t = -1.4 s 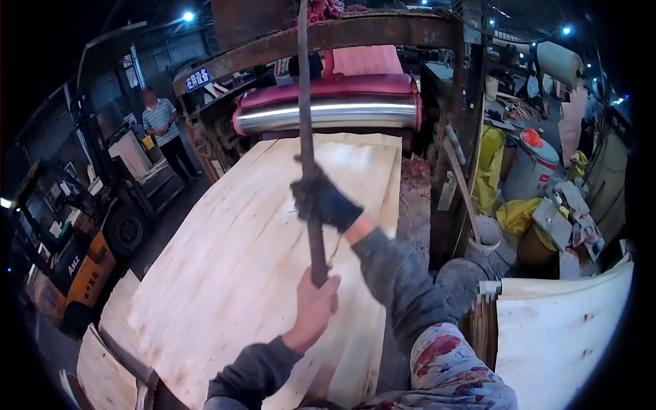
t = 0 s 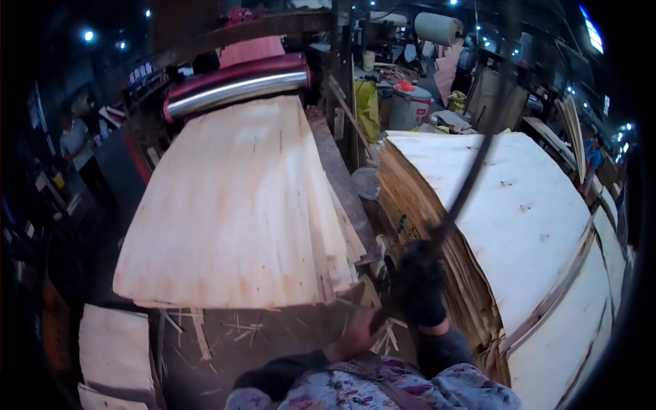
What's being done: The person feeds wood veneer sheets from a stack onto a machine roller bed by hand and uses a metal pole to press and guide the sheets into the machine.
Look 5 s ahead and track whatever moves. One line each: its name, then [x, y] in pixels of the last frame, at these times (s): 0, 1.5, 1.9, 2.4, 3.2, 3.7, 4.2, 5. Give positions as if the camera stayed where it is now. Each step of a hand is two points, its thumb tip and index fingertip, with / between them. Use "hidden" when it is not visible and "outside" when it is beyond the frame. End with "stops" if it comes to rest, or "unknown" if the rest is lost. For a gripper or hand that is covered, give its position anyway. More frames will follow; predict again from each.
long metal pole: [474, 174] [455, 255] stops
pale veneer sheet with orange spots: [231, 200] [111, 199] [134, 172] [160, 136] [149, 125] hidden hidden hidden
veneer sheet with dark cracks: hidden hidden [156, 269] [171, 218] [134, 199] [163, 165] [167, 137] hidden
veneer sheet with central knot and streaks: hidden hidden hidden hidden hidden [160, 256] [166, 205] [158, 201]
left hand: [386, 327]/[379, 307] [98, 262]/[99, 259] [113, 248]/[113, 243] [131, 259]/[126, 252] [100, 240]/[104, 230] [122, 242]/[121, 234] [124, 257]/[122, 249] [125, 264]/[125, 255]
right hand: [423, 263]/[415, 248] [180, 298]/[184, 301] [190, 227]/[188, 235] [193, 188]/[192, 190] [183, 302]/[184, 310] [196, 213]/[193, 219] [171, 232]/[169, 231] [200, 303]/[196, 307]

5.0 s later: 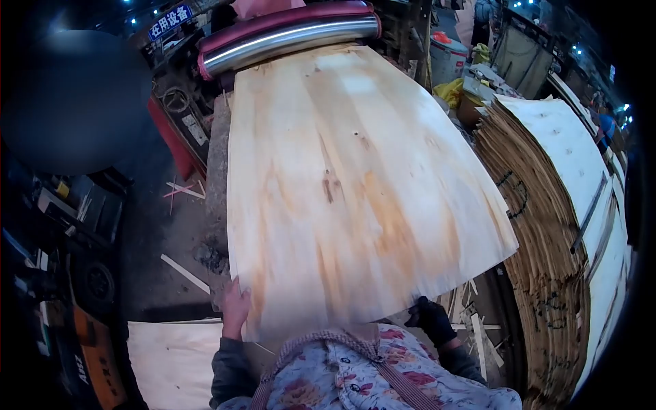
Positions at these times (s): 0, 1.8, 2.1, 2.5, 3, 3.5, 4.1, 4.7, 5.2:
veneer sheet with central knot and streaks: [348, 184] [304, 57] hidden hidden hidden hidden hidden hidden hidden
veneer sheet with broad orange patches: hidden [348, 190] [356, 152] [334, 106] [290, 78] [290, 78] hidden hidden hidden
veneer sheet with grey stripes: hidden hidden [471, 223] [361, 199] [321, 181] [334, 163] [353, 89] [289, 68] [289, 68]
split white veneer sheet: hidden hidden [360, 298] [360, 298] [360, 298] [360, 298] [353, 228] [327, 184] [345, 180]
left hand: [244, 291]/[236, 277] [208, 288]/[201, 264] [226, 267]/[218, 253] [277, 282]/[259, 270] [245, 268]/[238, 254] [227, 281]/[223, 265] [261, 284]/[242, 275] [225, 280]/[220, 262] [267, 286]/[250, 267]
right hand: [425, 301]/[414, 308] [421, 300]/[419, 322] [407, 230]/[403, 241] [360, 161]/[353, 160] [383, 270]/[372, 276] [400, 270]/[395, 271] [360, 170]/[356, 171] [390, 293]/[381, 304] [387, 303]/[380, 297]

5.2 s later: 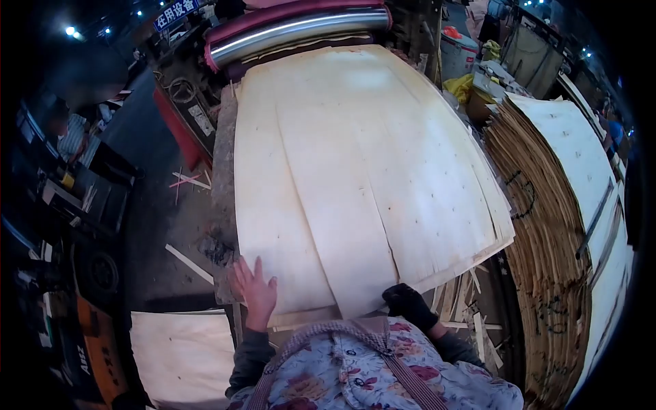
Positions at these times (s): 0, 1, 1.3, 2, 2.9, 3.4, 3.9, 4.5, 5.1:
split white veneer sheet: [354, 174] [370, 164] [377, 163] [386, 158] [414, 161] stops
left hand: [272, 280]/[255, 261] [331, 256]/[333, 244] [298, 241]/[302, 232] [262, 257]/[247, 246] [264, 260]/[252, 253] unknown
right hand: [392, 301]/[385, 295] [425, 269]/[420, 284] [412, 288]/[411, 280] [422, 283]/[422, 280] [457, 285]/[449, 281] unknown

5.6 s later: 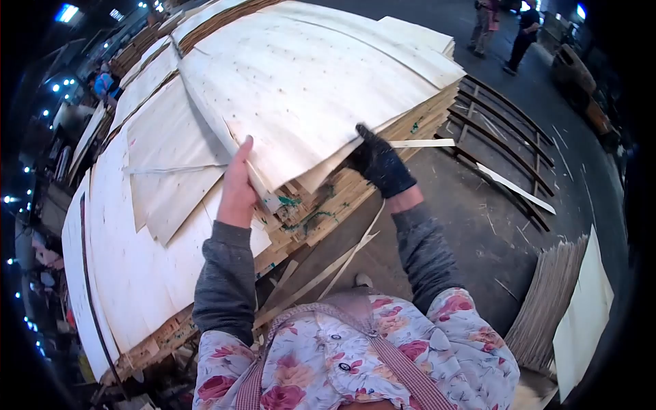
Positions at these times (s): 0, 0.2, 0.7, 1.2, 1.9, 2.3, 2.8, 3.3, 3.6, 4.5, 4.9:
wide veneer sheet with small dark knots: [302, 87] [309, 83] [314, 94] [314, 80] [312, 165] [315, 268] [274, 286] outside hidden hidden hidden
narrow veneer strip: [384, 43] [396, 37] [414, 48] [407, 37] [450, 126] [458, 269] [423, 260] hidden hidden hidden hidden
left hand: [253, 139]/[265, 142] [241, 138]/[259, 138] [242, 143]/[254, 146] [245, 131]/[257, 132] [250, 289]/[254, 274] [258, 392]/[261, 377] [232, 374]/[228, 357] outside unknown
right hand: [362, 133]/[355, 133] [360, 105]/[352, 101] [350, 147]/[344, 160] [346, 144]/[343, 124] [490, 207]/[470, 202] [500, 292]/[486, 282] [488, 285]/[473, 276] [452, 345]/[438, 326] [426, 369]/[405, 349] outside outside

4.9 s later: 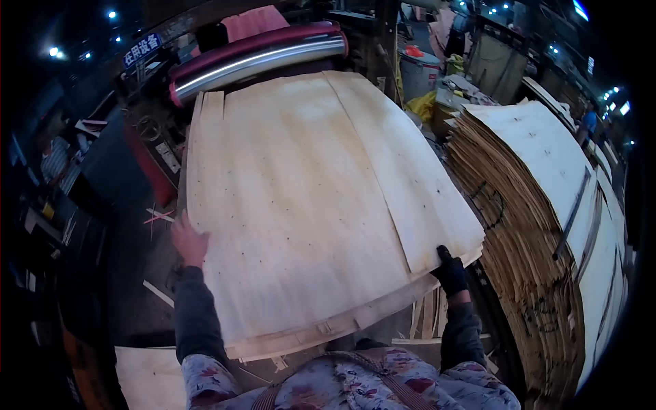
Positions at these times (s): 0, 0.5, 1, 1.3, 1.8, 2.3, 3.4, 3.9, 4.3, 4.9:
wide veneer sheet with small dark knots: [302, 200] [294, 179] [294, 179] [294, 179] [293, 194] [236, 224] [316, 129] [296, 109] [258, 89] [258, 89]
narrow veneer strip: [405, 169] [406, 153] [399, 141] [327, 121] [283, 95] [283, 95] hidden hidden hidden hidden
pale veneer sheet with faint knots: hidden hidden hidden hidden hidden hidden [313, 280] [311, 244] [304, 209] [307, 196]
left hand: [209, 233]/[187, 215] [406, 212]/[383, 202] [370, 200]/[368, 188] [272, 219]/[260, 210] [198, 295]/[195, 292] [163, 273]/[158, 262] [235, 304]/[213, 297] [227, 303]/[207, 300] [202, 309]/[197, 300] [200, 319]/[194, 307]
right hand: [448, 247]/[443, 244] [442, 255]/[437, 268] [430, 260]/[425, 275] [347, 200]/[343, 204] [338, 281]/[326, 284] [354, 318]/[353, 314] [341, 213]/[340, 224] [319, 184]/[312, 186] [341, 295]/[330, 298] [367, 286]/[367, 294]

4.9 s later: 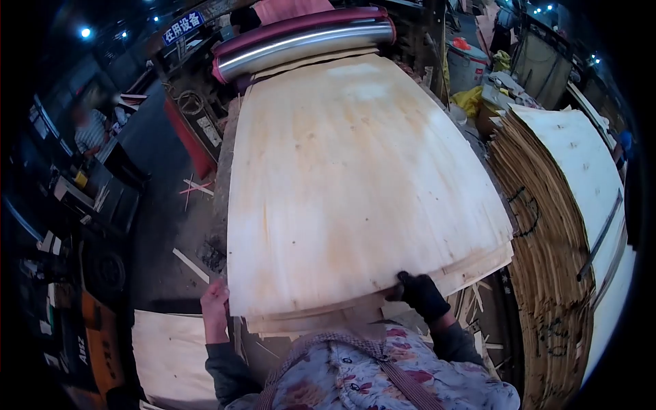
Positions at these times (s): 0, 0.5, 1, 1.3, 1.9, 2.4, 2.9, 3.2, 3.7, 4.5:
pale veneer sheet with faint knots: [354, 179] [360, 112] [313, 82] [313, 82] hidden hidden hidden hidden hidden hidden
veneer sheet with three large knots: hidden [362, 237] [355, 206] [326, 206] [347, 145] [330, 125] [323, 129] [317, 106] [291, 89] hidden
pale veneer sheet with grey smudges: hidden hidden hidden hidden [350, 246] [350, 246] [350, 246] [350, 246] [305, 200] [301, 205]
left hand: [227, 291]/[223, 279] [266, 290]/[247, 280] [240, 288]/[235, 278] [217, 287]/[214, 268] [234, 273]/[227, 262] [298, 262]/[287, 244] [313, 252]/[300, 235] [313, 252]/[301, 235] unknown
right hand: [400, 277]/[398, 285] [380, 176]/[372, 177] [389, 288]/[378, 291] [404, 290]/[394, 299] [383, 238]/[379, 241] [390, 166]/[384, 169] [362, 194]/[356, 197] [344, 151]/[339, 153] [375, 287]/[367, 286] [395, 291]/[383, 298]

